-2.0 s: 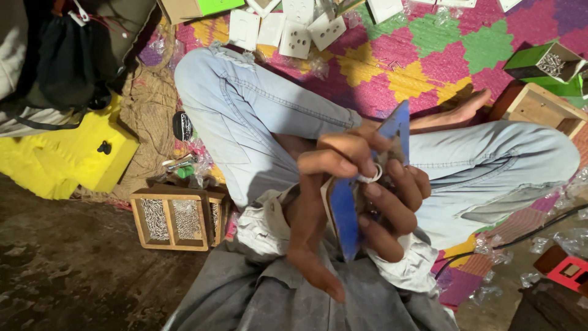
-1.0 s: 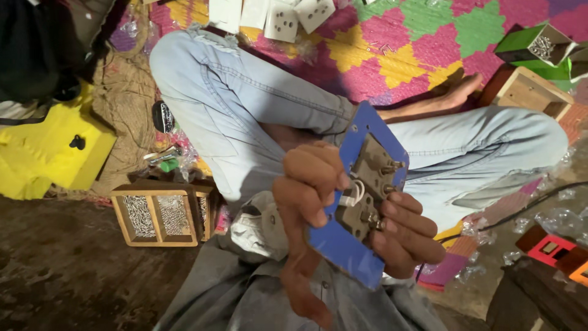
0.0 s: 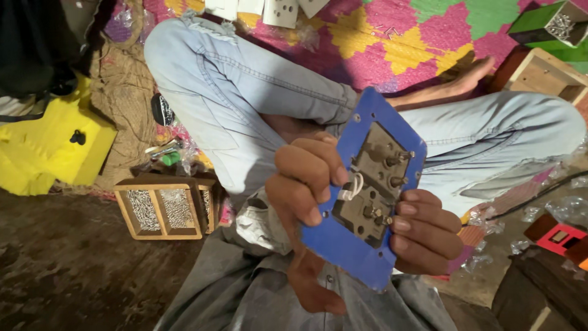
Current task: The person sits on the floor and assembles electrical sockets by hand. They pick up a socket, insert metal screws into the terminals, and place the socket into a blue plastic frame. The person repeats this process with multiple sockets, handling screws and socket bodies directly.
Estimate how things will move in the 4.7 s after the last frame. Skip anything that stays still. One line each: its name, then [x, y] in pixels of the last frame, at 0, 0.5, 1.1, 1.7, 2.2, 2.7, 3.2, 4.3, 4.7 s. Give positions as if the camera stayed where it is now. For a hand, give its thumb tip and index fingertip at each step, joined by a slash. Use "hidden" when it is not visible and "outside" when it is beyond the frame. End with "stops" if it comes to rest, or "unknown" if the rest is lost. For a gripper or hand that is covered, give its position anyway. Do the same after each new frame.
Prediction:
blue plastic frame: [365, 190] [365, 182] [366, 93] [368, 51] [383, 37] [379, 44] [369, 49] [347, 41] [345, 36]
white electrical socket: [369, 187] [371, 181] [369, 93] [367, 53] [382, 39] [376, 47] [420, 33] [357, 40] [360, 43]
left hand: [349, 299]/[312, 211] [337, 291]/[305, 197] [324, 119]/[312, 55] [326, 29]/[337, 6] [344, 24]/[349, 11] [338, 23]/[341, 13] [325, 16]/[331, 19] [330, 12]/[332, 18] [329, 16]/[329, 21]
right hand: [394, 247]/[401, 237] [382, 240]/[390, 236] [342, 149]/[359, 156] [410, 46]/[393, 48] [474, 36]/[465, 19] [445, 32]/[404, 19] [454, 49]/[457, 37] [354, 86]/[372, 51] [351, 77]/[380, 27]

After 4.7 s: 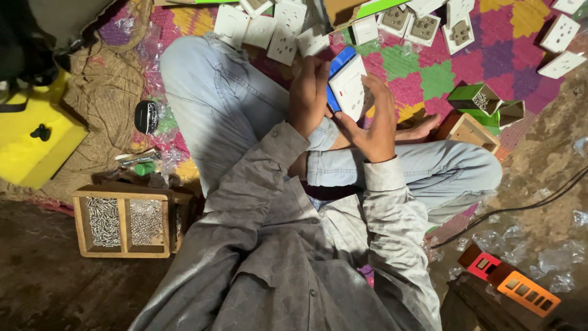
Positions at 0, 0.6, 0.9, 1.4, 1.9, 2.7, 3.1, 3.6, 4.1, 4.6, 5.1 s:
blue plastic frame: [336, 81] [352, 77] [346, 78] [333, 99] [331, 103] [330, 98] [329, 98] [331, 109] [336, 98] [338, 90] [332, 96]
white electrical socket: [349, 88] [362, 86] [382, 83] [358, 87] [348, 84] [345, 85] [342, 87] [344, 91] [350, 86] stops
left hand: [326, 63]/[324, 68] [345, 77]/[342, 68] [332, 67]/[331, 64] [318, 52]/[321, 63] [339, 59]/[349, 59] [323, 43]/[338, 57] [327, 46]/[349, 53] [337, 55]/[358, 52] [360, 83]/[367, 81] [359, 84]/[362, 78] [351, 78]/[360, 74]
right hand: [338, 115]/[367, 79] [345, 110]/[376, 83] [358, 101]/[400, 77] [361, 109]/[366, 80] [347, 99]/[353, 80] [330, 96]/[354, 72] [329, 98]/[354, 79] [331, 101]/[354, 81] [339, 99]/[358, 79] [342, 97]/[355, 84] [340, 100]/[357, 75]

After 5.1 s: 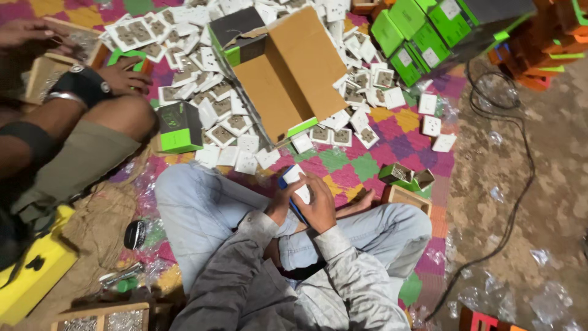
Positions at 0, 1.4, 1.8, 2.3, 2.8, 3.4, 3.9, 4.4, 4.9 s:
blue plastic frame: [289, 195] [293, 197] [286, 194] [285, 192] [285, 188] [283, 188] [287, 198] [283, 202] [275, 196]
left hand: [300, 179]/[307, 175] [300, 176]/[304, 174] [294, 183]/[298, 166] [291, 177]/[294, 161] [290, 178]/[298, 166] [285, 168]/[294, 170] [282, 172]/[286, 168] [277, 176]/[292, 172] [273, 177]/[285, 174]
right hand: [293, 195]/[301, 175] [298, 188]/[306, 173] [292, 194]/[299, 177] [290, 195]/[294, 182] [290, 195]/[299, 175] [285, 200]/[289, 178] [298, 193]/[314, 170] [296, 199]/[313, 174] [286, 206]/[289, 184]

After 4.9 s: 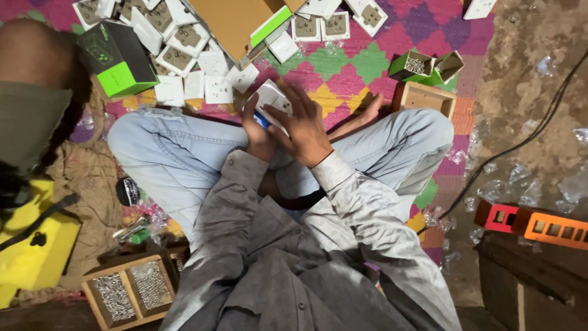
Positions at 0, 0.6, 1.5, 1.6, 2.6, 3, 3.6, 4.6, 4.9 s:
blue plastic frame: [263, 117] [264, 117] [271, 121] [269, 119] [268, 115] [265, 111] [266, 107] [267, 106] [272, 107]
left hand: [254, 95]/[269, 88] [258, 95]/[275, 89] [257, 94]/[270, 88] [256, 92]/[269, 87] [246, 91]/[266, 81] [243, 84]/[258, 76] [244, 81]/[266, 74] [243, 80]/[257, 68] [252, 85]/[255, 70]
right hand: [273, 130]/[269, 104] [271, 131]/[272, 99] [274, 126]/[283, 89] [277, 125]/[286, 88] [277, 126]/[289, 89] [270, 130]/[280, 92] [275, 125]/[279, 88] [273, 121]/[262, 97] [274, 118]/[274, 81]

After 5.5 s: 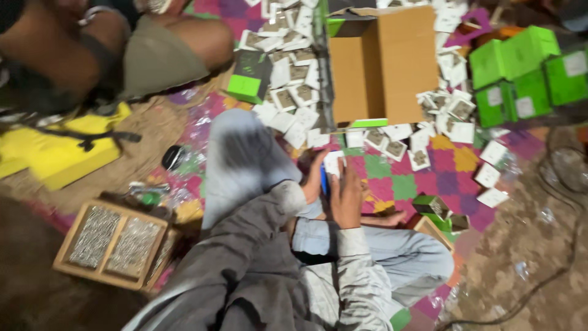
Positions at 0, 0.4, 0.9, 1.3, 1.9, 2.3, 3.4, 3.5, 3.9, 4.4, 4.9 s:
left hand: [325, 145]/[335, 148] [323, 142]/[336, 144] [321, 145]/[329, 144] [320, 146]/[324, 144] [318, 147]/[325, 148] [318, 148]/[327, 152] [329, 150]/[336, 153] [331, 150]/[337, 153] [335, 151]/[339, 155] stops
right hand: [334, 178]/[346, 158] [330, 178]/[344, 160] [323, 182]/[339, 161] [325, 182]/[338, 161] [321, 187]/[336, 164] [323, 189]/[339, 169] [325, 183]/[344, 164] stops

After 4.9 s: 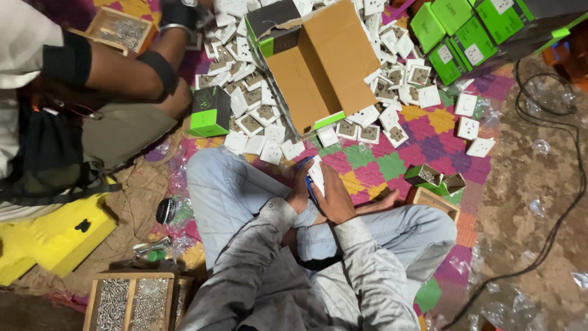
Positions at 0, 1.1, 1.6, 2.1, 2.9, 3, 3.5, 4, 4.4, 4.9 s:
white electrical socket: [317, 176] [317, 177] [334, 172] [386, 176] [408, 180] [398, 178] [377, 181] [371, 164] stops
left hand: [311, 157]/[320, 159] [312, 156]/[320, 159] [317, 163]/[324, 167] [311, 169]/[317, 171] [312, 168]/[319, 172] [312, 167]/[320, 173] [305, 164]/[313, 170] [301, 161]/[311, 171] [299, 159]/[308, 169] [311, 155]/[318, 161]
right hand: [312, 186]/[323, 163] [313, 186]/[324, 164] [328, 175]/[334, 166] [403, 180]/[384, 165] [415, 187]/[410, 180] [403, 187]/[403, 180] [379, 183]/[380, 174] [405, 175]/[392, 173] [390, 163]/[375, 161] [317, 190]/[322, 182]

